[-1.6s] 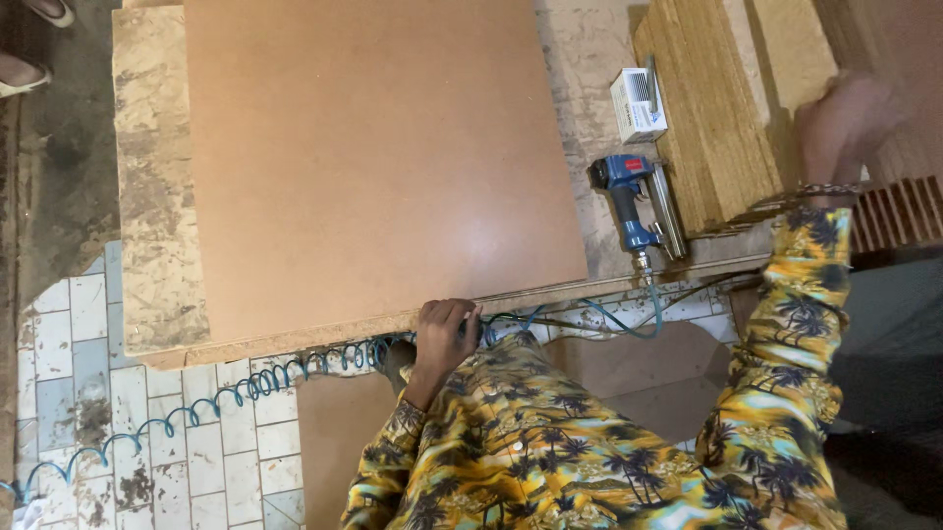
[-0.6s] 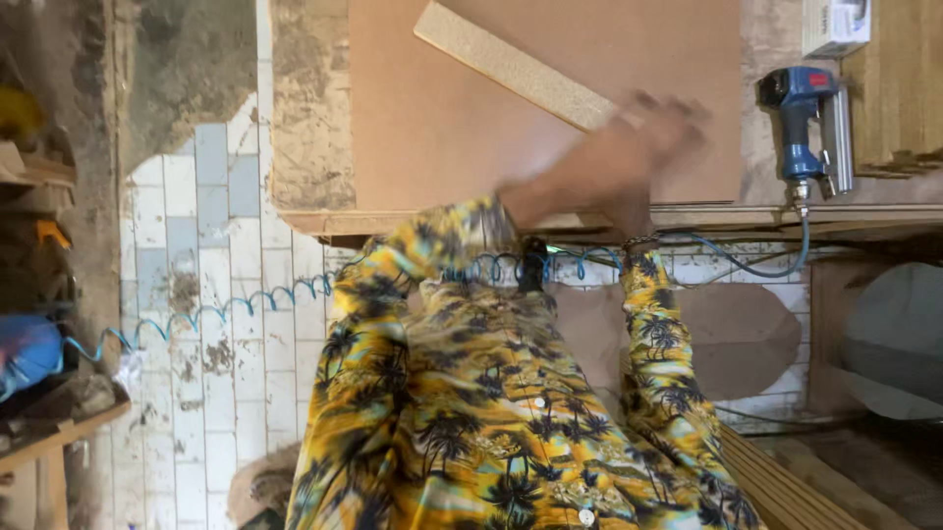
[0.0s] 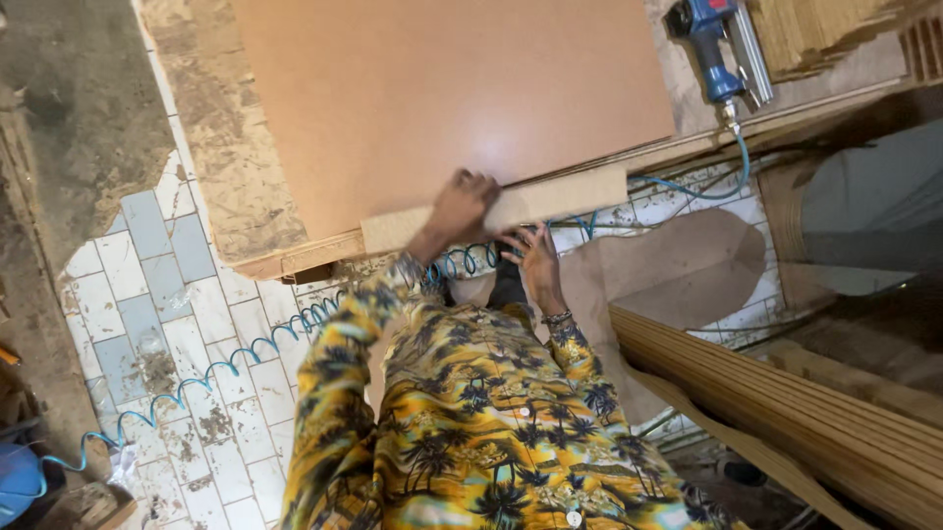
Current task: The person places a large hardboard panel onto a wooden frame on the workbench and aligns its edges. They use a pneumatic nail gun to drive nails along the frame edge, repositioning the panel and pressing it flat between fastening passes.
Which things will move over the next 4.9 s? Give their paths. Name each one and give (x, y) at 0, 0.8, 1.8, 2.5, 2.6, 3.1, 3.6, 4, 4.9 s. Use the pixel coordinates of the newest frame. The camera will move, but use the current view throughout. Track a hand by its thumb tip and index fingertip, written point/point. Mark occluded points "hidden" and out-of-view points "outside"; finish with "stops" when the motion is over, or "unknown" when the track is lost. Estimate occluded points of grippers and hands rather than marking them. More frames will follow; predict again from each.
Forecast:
light wooden strip: (498, 208) (572, 219) (502, 192) (503, 187) (501, 188) (501, 185) (510, 181) (511, 179) (524, 171)
large brown hardboard panel: (449, 74) (466, 85) (466, 58) (469, 66) (468, 69) (466, 57) (471, 69) (475, 67) (480, 100)
left hand: (506, 229)/(496, 184) (430, 205)/(402, 164) (397, 231)/(388, 182) (382, 226)/(386, 182) (385, 223)/(388, 180) (381, 215)/(391, 178) (419, 213)/(396, 173) (417, 201)/(398, 171) (411, 199)/(408, 149)
right hand: (539, 227)/(528, 218) (597, 226)/(590, 227) (616, 169)/(630, 158) (614, 153)/(662, 105) (616, 153)/(658, 101) (616, 142)/(655, 103) (625, 133)/(658, 100) (621, 131)/(659, 122) (630, 110)/(631, 115)

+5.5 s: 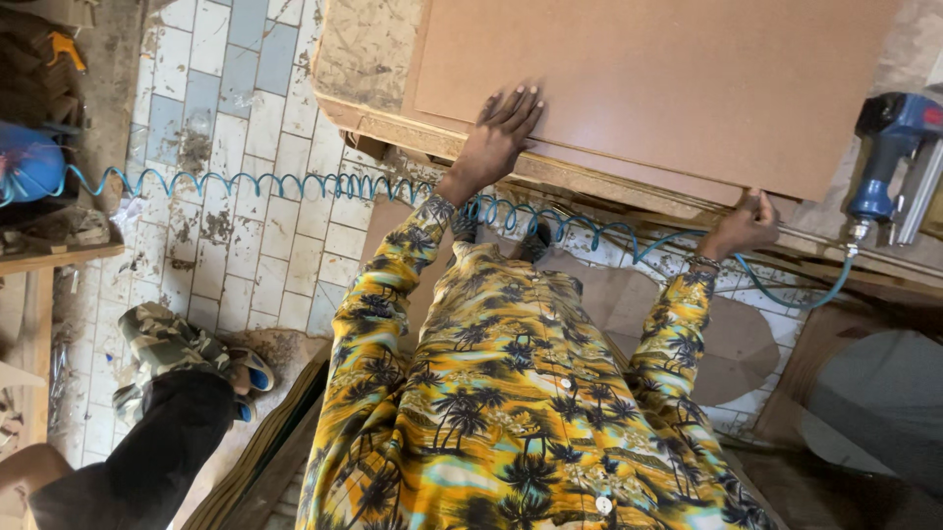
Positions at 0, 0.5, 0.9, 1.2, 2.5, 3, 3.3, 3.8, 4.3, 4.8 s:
light wooden strip: (626, 172) (618, 171) (613, 171) (620, 171) (622, 175) (631, 175) (628, 173) (671, 177) (671, 177) hidden
blue pneumatic nail gun: (894, 152) (894, 152) (894, 152) (894, 152) (894, 152) (894, 152) (894, 152) (898, 140) (902, 200) (691, 205)
left hand: (523, 140)/(546, 93) (511, 132)/(539, 94) (492, 143)/(526, 99) (497, 141)/(531, 90) (602, 150)/(601, 105) (603, 145)/(600, 100) (606, 153)/(598, 100) (601, 125)/(613, 78) (610, 147)/(614, 93) (578, 176)/(596, 93)
right hand: (765, 176)/(767, 177) (757, 176)/(756, 181) (745, 185)/(750, 184) (741, 192)/(747, 186) (744, 183)/(753, 183) (747, 179)/(755, 181) (747, 182)/(751, 182) (855, 135)/outside outside/(879, 192) (715, 202)/(693, 240)

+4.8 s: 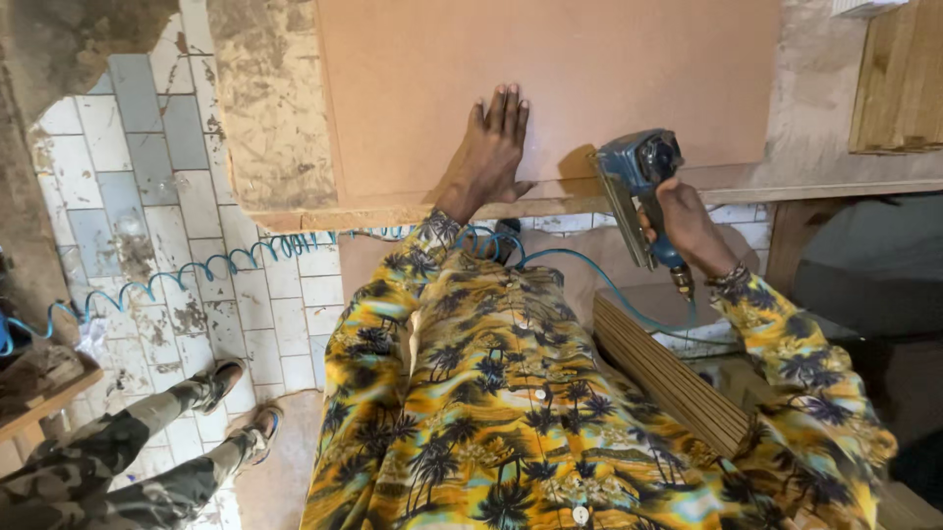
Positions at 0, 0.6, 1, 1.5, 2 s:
blue pneumatic nail gun: (642, 188) (635, 197) (598, 192) (617, 186) (792, 74)
left hand: (527, 185)/(520, 102) (535, 201)/(530, 117) (546, 197)/(536, 112) (539, 193)/(534, 106) (536, 170)/(533, 100)
right hand: (664, 180)/(654, 219) (652, 203)/(630, 220) (622, 191)/(608, 223) (643, 182)/(638, 219) (776, 62)/(797, 71)

